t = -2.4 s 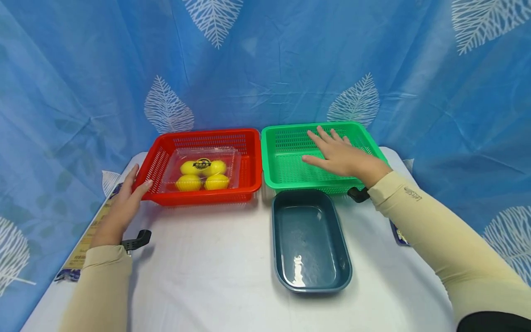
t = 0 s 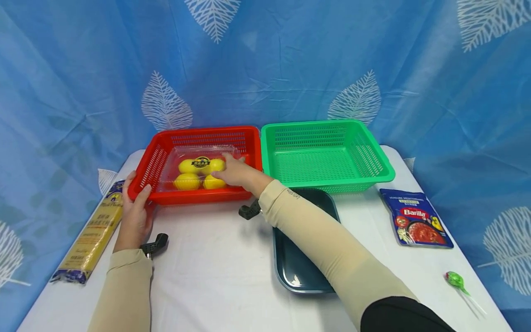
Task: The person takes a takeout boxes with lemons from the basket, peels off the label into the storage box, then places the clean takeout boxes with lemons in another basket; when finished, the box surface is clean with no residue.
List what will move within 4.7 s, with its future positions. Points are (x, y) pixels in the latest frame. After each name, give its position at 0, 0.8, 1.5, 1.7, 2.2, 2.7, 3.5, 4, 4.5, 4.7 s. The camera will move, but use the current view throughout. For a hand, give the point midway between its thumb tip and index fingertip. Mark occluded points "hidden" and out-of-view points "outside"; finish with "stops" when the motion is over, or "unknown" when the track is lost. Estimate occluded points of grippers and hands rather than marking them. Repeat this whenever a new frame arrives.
clear plastic box of lemons: (199, 170) (200, 169) (199, 167) (198, 164) (195, 156) (199, 147) (197, 153) (199, 166) (207, 186) (208, 195)
black and gold label sticker: (200, 162) (201, 162) (200, 159) (200, 157) (197, 149) (204, 138) (203, 142) (204, 155) (209, 175) (211, 184)
right hand: (218, 163) (222, 160) (223, 158) (223, 157) (222, 150) (229, 141) (232, 145) (238, 157) (246, 176) (248, 184)

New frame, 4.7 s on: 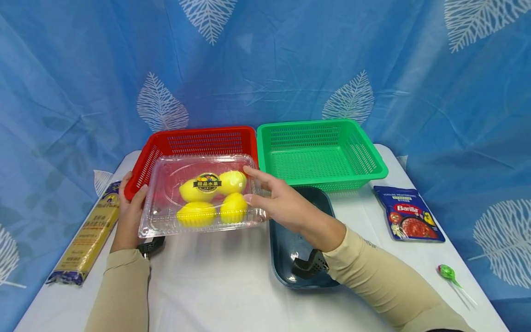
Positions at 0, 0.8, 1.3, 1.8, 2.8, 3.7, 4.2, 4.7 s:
clear plastic box of lemons: (205, 194) (205, 232) (207, 240) (208, 239) (209, 234) stops
black and gold label sticker: (207, 183) (207, 218) (209, 228) (210, 229) (210, 224) stops
left hand: (138, 179) (139, 180) (139, 180) (138, 179) (138, 180) (136, 180) (143, 185) (156, 216)
right hand: (244, 183) (246, 214) (244, 224) stops

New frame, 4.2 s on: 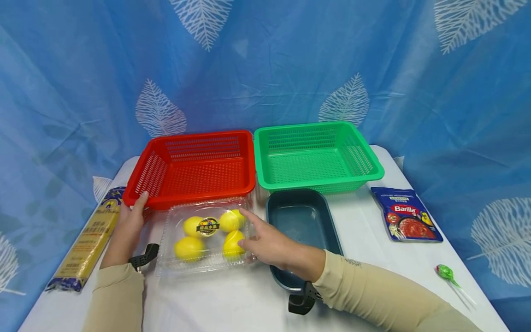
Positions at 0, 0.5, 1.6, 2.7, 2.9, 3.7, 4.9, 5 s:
left hand: (141, 189) (154, 220) (179, 228) stops
right hand: (238, 227) (238, 227) (238, 227) (238, 224) (240, 215) (210, 218) (209, 227) (209, 227)

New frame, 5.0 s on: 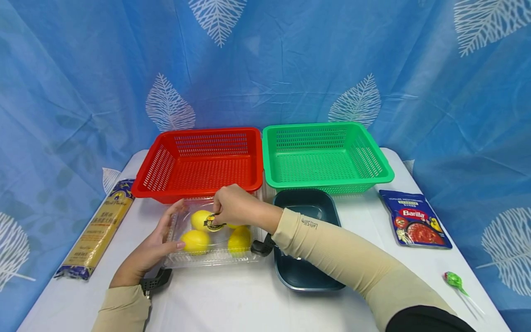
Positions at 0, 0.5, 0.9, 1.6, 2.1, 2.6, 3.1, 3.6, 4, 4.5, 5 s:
black and gold label sticker: (214, 223) (214, 222) (214, 222) (214, 224) (218, 225) (243, 221) (275, 221) (298, 233) (303, 240) stops
right hand: (216, 223) (215, 221) (214, 220) (216, 219) (223, 221) (250, 216) (281, 215) (303, 226) (307, 233) (307, 232) (308, 212)

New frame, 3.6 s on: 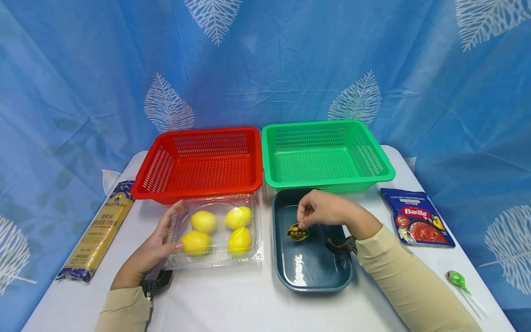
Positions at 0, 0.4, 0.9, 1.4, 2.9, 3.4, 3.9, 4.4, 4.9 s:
right hand: (303, 226) (307, 233) (308, 232) (308, 212) (381, 179) (376, 178) stops

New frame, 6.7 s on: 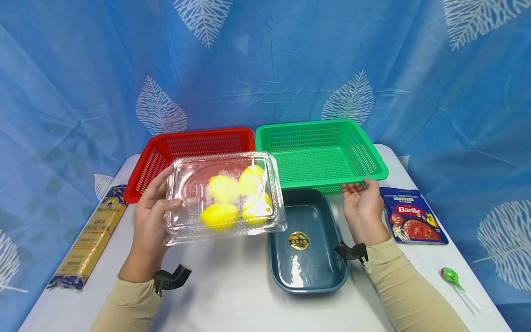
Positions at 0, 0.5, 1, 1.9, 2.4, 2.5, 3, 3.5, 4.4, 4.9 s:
clear plastic box of lemons: (225, 196) (239, 175) (250, 155) (279, 143) (289, 138) (292, 135) (302, 131) (307, 140) (313, 157) (314, 160)
left hand: (174, 182) (192, 161) (206, 138) (241, 125) (253, 117) (255, 115) (269, 109) (283, 116) (292, 133) (288, 144)

